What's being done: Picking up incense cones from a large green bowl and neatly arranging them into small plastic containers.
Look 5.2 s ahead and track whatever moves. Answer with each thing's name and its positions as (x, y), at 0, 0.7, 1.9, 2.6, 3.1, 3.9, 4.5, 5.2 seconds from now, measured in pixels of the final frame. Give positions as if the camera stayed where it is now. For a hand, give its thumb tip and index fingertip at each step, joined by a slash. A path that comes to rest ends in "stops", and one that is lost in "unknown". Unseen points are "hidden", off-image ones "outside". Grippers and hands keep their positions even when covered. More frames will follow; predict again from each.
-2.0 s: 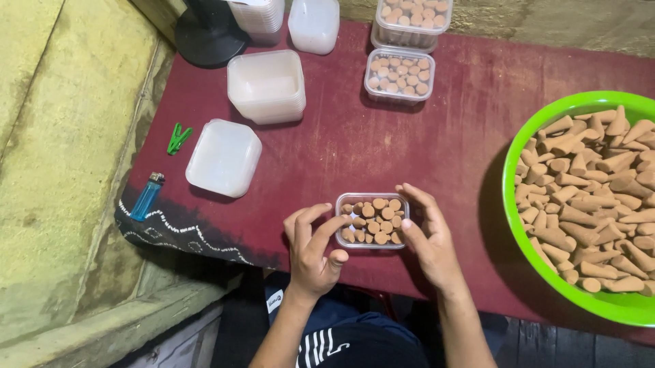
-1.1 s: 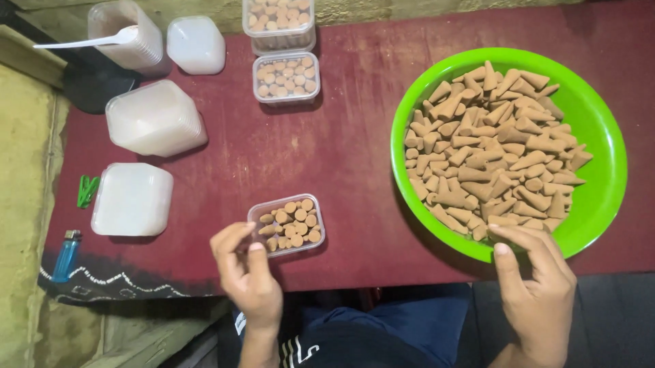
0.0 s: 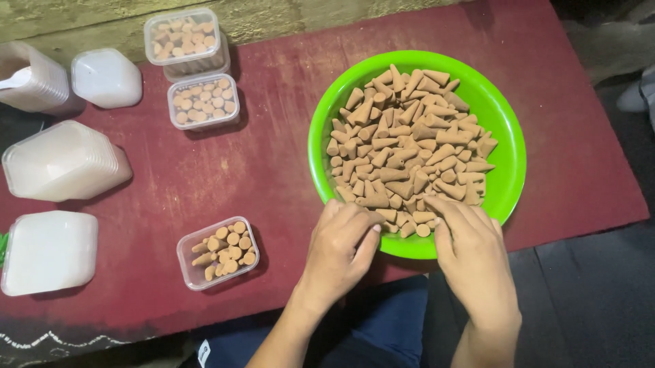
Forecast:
tan incense cone: hidden hidden (284, 258) (183, 273) (196, 267) (202, 268) (211, 269) (212, 273)
left hand: (376, 225)/(383, 223) (353, 188)/(360, 187) (156, 292)/(189, 288) (177, 279)/(167, 278) (197, 269)/(195, 271) (186, 277)/(192, 268) (198, 286)/(206, 277) (181, 307)/(206, 276)
right hand: (442, 225)/(427, 199) (406, 211)/(417, 192) (285, 262)/(286, 229) (243, 240)/(236, 217) (246, 234)/(242, 213) (244, 236)/(237, 220) (236, 243)/(232, 221) (241, 244)/(236, 223)

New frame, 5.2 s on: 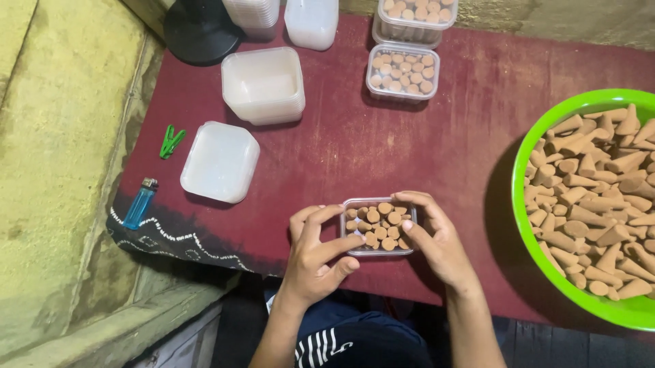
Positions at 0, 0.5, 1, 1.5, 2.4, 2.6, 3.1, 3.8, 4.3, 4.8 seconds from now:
tan incense cone: hidden hidden hidden hidden hidden hidden hidden (526, 305) (468, 315) (445, 289)
left hand: (355, 263)/(363, 240) (327, 257)/(341, 224) (372, 262)/(349, 203) (332, 243)/(331, 203) (613, 278)/(614, 279) (590, 267)/(594, 263) (596, 272)/(601, 271) (527, 312)/(503, 328) (463, 329)/(457, 322) (442, 293)/(459, 292)
right hand: (403, 222)/(396, 199) (389, 241)/(396, 197) (384, 242)/(389, 199) (407, 228)/(409, 200) (654, 281)/(647, 253) (625, 263)/(628, 250) (607, 265)/(623, 256) (519, 311)/(540, 310) (478, 319)/(483, 307) (450, 294)/(468, 271)

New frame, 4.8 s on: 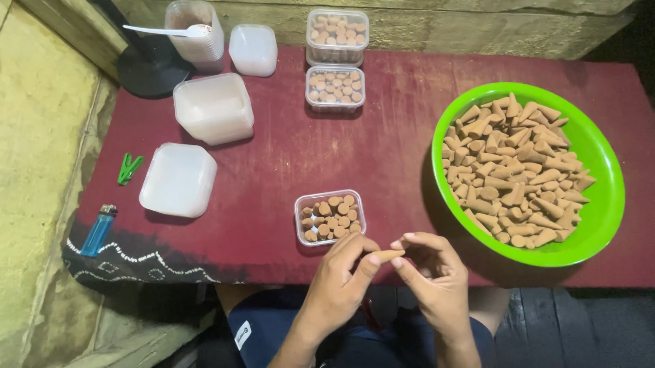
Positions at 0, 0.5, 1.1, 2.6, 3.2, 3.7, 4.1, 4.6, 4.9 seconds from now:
tan incense cone: (387, 256) (379, 253) (378, 237) hidden hidden hidden hidden hidden hidden
left hand: (380, 253)/(397, 254) (375, 261)/(384, 264) (347, 242)/(353, 252) (349, 211)/(327, 214) (333, 210)/(334, 207) (324, 215)/(327, 207) (336, 241)/(330, 216) (332, 266)/(323, 229) (333, 266)/(322, 227)
right hand: (395, 262)/(405, 238) (387, 256)/(389, 236) (378, 242)/(381, 223) (352, 202)/(343, 198) (351, 201)/(341, 197) (358, 197)/(344, 195) (355, 201)/(344, 193) (342, 228)/(340, 191) (351, 219)/(345, 186)

